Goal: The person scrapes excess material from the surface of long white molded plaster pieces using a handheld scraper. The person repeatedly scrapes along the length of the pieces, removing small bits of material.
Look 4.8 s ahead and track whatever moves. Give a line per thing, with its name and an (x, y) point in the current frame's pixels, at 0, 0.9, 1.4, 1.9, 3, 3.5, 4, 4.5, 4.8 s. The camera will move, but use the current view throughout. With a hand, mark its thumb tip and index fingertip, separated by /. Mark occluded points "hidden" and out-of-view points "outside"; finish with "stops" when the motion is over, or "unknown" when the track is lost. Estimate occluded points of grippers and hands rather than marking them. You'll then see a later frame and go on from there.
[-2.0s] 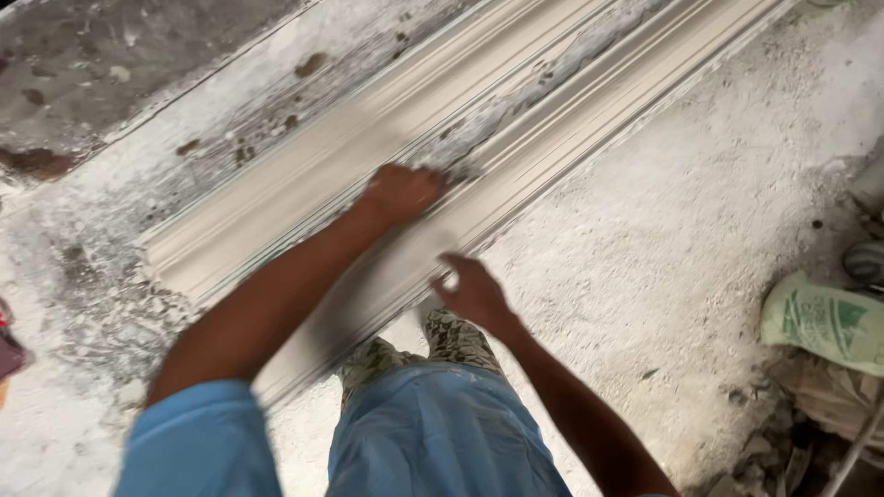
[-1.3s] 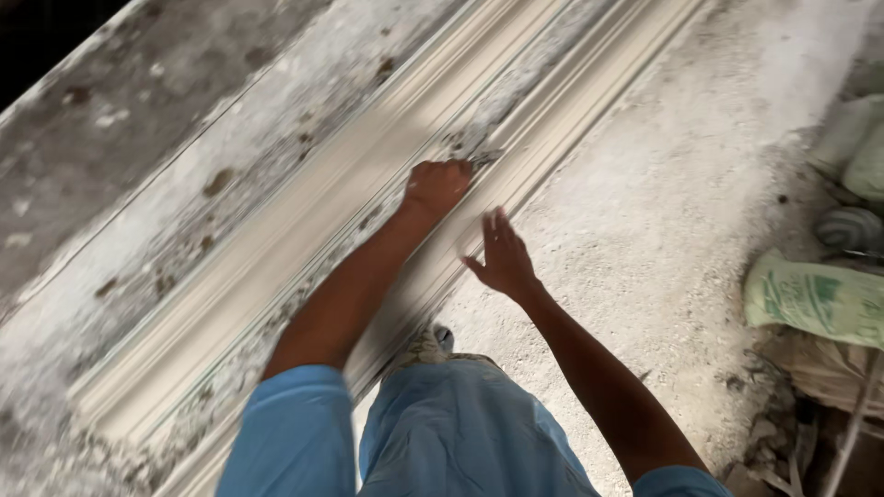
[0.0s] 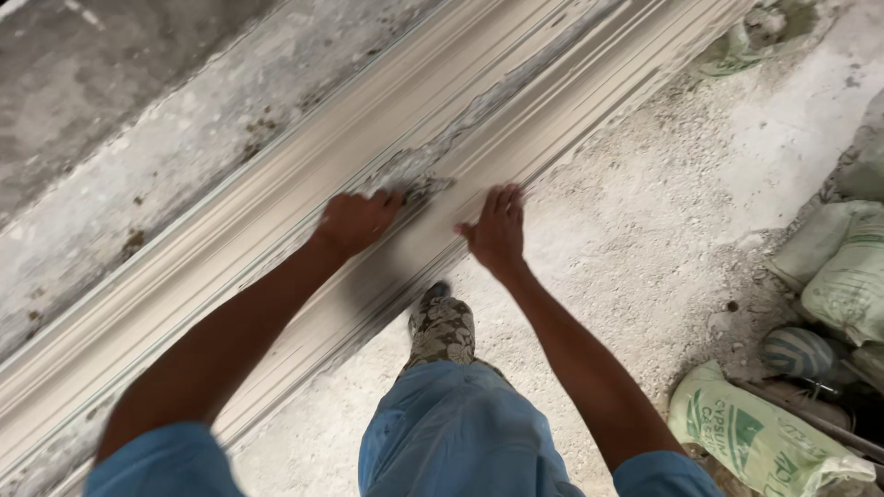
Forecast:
small metal scraper with dark handle: (417, 191) (585, 67) (603, 33) (588, 52) (633, 19) outside outside outside outside
left hand: (379, 220)/(392, 194) (564, 83)/(567, 73) (566, 56)/(582, 35) (557, 70)/(569, 46) (605, 33)/(615, 16) outside outside outside outside
right hand: (449, 219)/(499, 179) (576, 142)/(601, 121) (694, 34)/outside (687, 34)/outside (692, 38)/outside (694, 41)/outside (692, 48)/outside (695, 42)/outside (695, 38)/outside

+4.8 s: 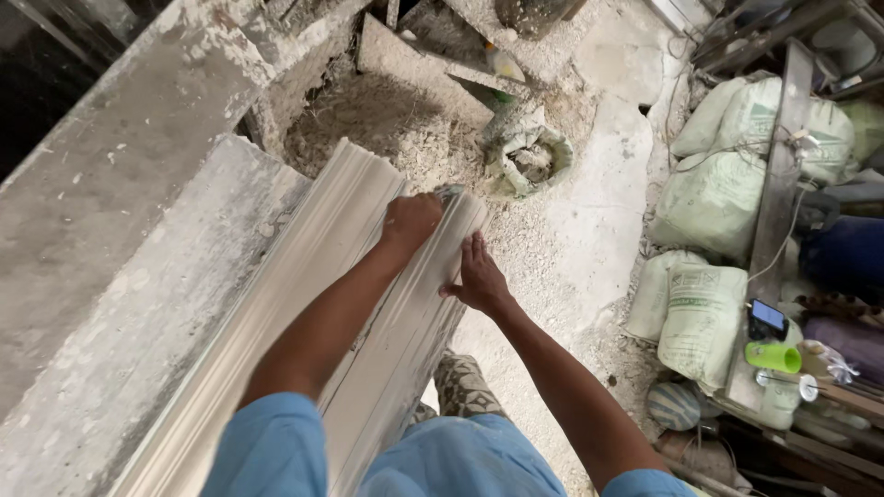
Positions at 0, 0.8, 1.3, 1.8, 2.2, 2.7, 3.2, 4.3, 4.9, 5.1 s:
small metal scraper with dark handle: (443, 195) (508, 227) (522, 222) (490, 233) (481, 235) (488, 217) (479, 212) (438, 185) (405, 192) (422, 201)
left hand: (425, 206)/(423, 204) (429, 247)/(421, 240) (403, 261)/(388, 250) (400, 264)/(385, 253) (400, 261)/(384, 249) (400, 261)/(383, 249) (404, 264)/(386, 250) (383, 254)/(343, 254) stops
right hand: (440, 297)/(470, 235) (532, 243)/(514, 228) (528, 226)/(515, 223) (507, 233)/(494, 230) (506, 234)/(494, 230) (497, 223)/(483, 219) (484, 213)/(472, 209) (442, 193)/(433, 191) (423, 195)/(415, 191) (440, 199)/(429, 198)

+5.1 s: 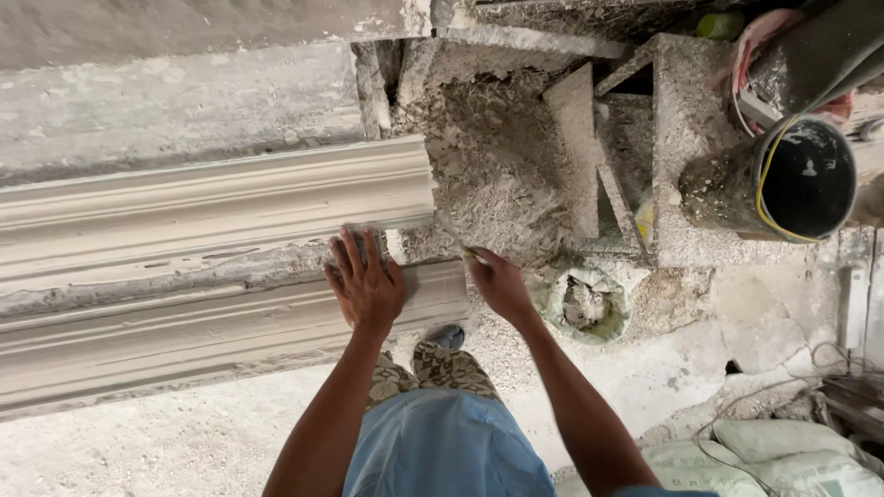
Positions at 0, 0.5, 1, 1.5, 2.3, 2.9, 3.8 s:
small metal scraper with dark handle: (463, 248) (461, 238) (468, 238) (455, 204) (477, 183) (449, 127) (449, 129)
right hand: (475, 263)/(472, 252) (473, 257)/(472, 245) (467, 247)/(466, 235) (472, 227)/(469, 220) (478, 200)/(478, 194) (457, 154)/(454, 149) (461, 143)/(441, 121)

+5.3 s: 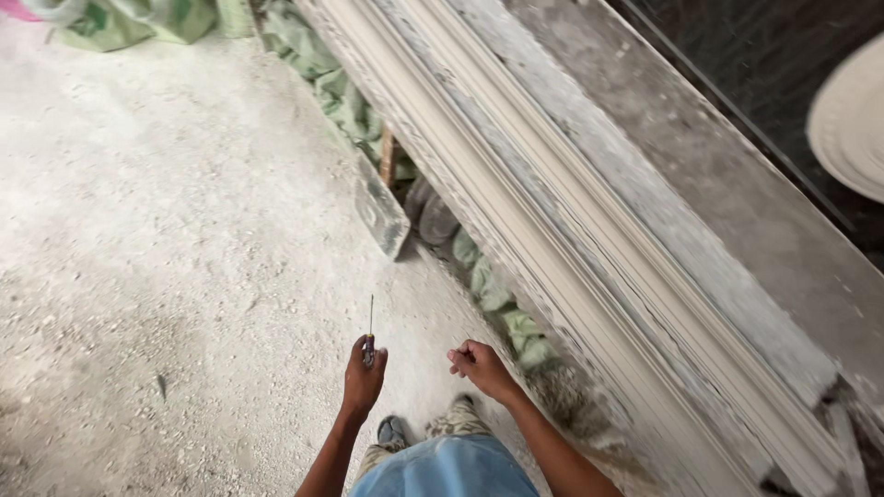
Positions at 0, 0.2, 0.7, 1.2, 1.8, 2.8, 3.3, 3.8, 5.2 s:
small metal scraper with dark handle: (370, 335) (353, 337) (301, 201) (289, 102) (301, 9) outside outside outside outside
left hand: (383, 342)/(368, 328) (363, 352)/(351, 338) (310, 209)/(293, 191) (295, 118)/(284, 99) (302, 29)/(296, 9) outside outside outside outside
right hand: (450, 355)/(454, 363) (424, 327)/(423, 323) (372, 199)/(372, 199) (356, 108)/(358, 106) (352, 46)/(361, 32) (351, 42)/(357, 30) (352, 43)/(360, 32) (351, 40)/(357, 28) (352, 56)/(360, 41)

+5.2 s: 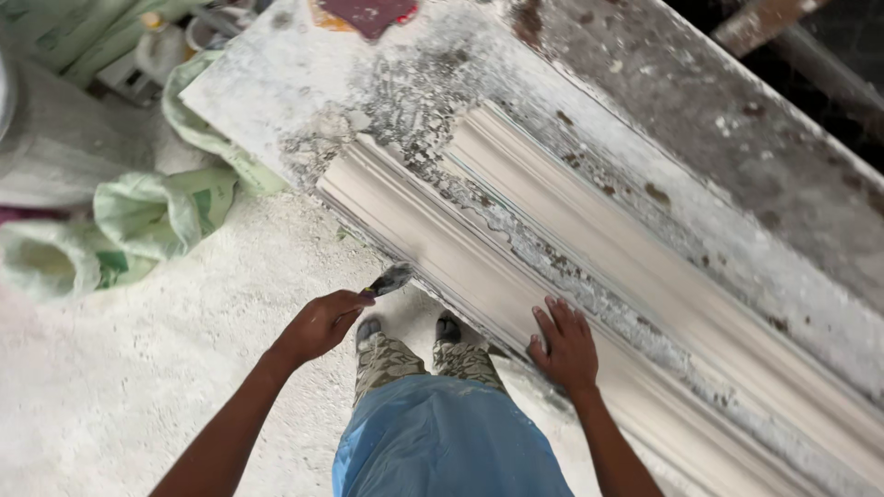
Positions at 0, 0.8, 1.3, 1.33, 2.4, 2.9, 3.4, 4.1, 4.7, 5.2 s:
small metal scraper with dark handle: (384, 283) (428, 292) (468, 323) (478, 332) (589, 418) (626, 451) (659, 484) outside outside outside
left hand: (361, 313)/(373, 301) (393, 297)/(405, 295) (437, 327)/(451, 326) (450, 338)/(463, 337) (559, 426)/(570, 418) (592, 453)/(606, 448) (629, 491)/(637, 487) outside outside outside
right hand: (536, 336)/(538, 308) (494, 402)/(524, 394) (488, 413)/(510, 404) (487, 415)/(509, 406) outside/(589, 490) outside outside outside outside outside

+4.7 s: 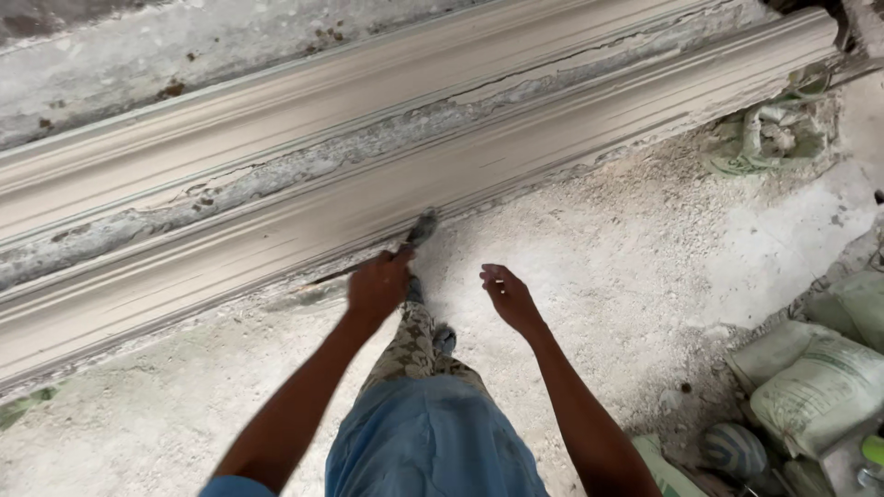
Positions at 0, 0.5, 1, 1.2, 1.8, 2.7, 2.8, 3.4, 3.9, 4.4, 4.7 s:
small metal scraper with dark handle: (417, 233) (473, 222) (524, 199) (505, 204) (453, 223) (643, 156) (635, 158) (628, 150) (634, 151) (631, 170) (623, 174)
left hand: (403, 264)/(410, 252) (460, 256)/(466, 242) (510, 230)/(514, 220) (495, 233)/(501, 223) (447, 249)/(452, 240) (635, 182)/(633, 175) (624, 185)/(624, 177) (618, 176)/(616, 169) (638, 176)/(620, 157) (625, 200)/(623, 181) (617, 206)/(621, 185)
right hand: (489, 277)/(484, 265) (521, 248)/(521, 239) (529, 241)/(528, 231) (549, 237)/(547, 229) (629, 212)/(622, 203) (644, 208)/(640, 200) (650, 207)/(644, 200) (730, 148)/(714, 148) (757, 73)/(733, 81) (763, 75)/(740, 82) (759, 75)/(733, 77)

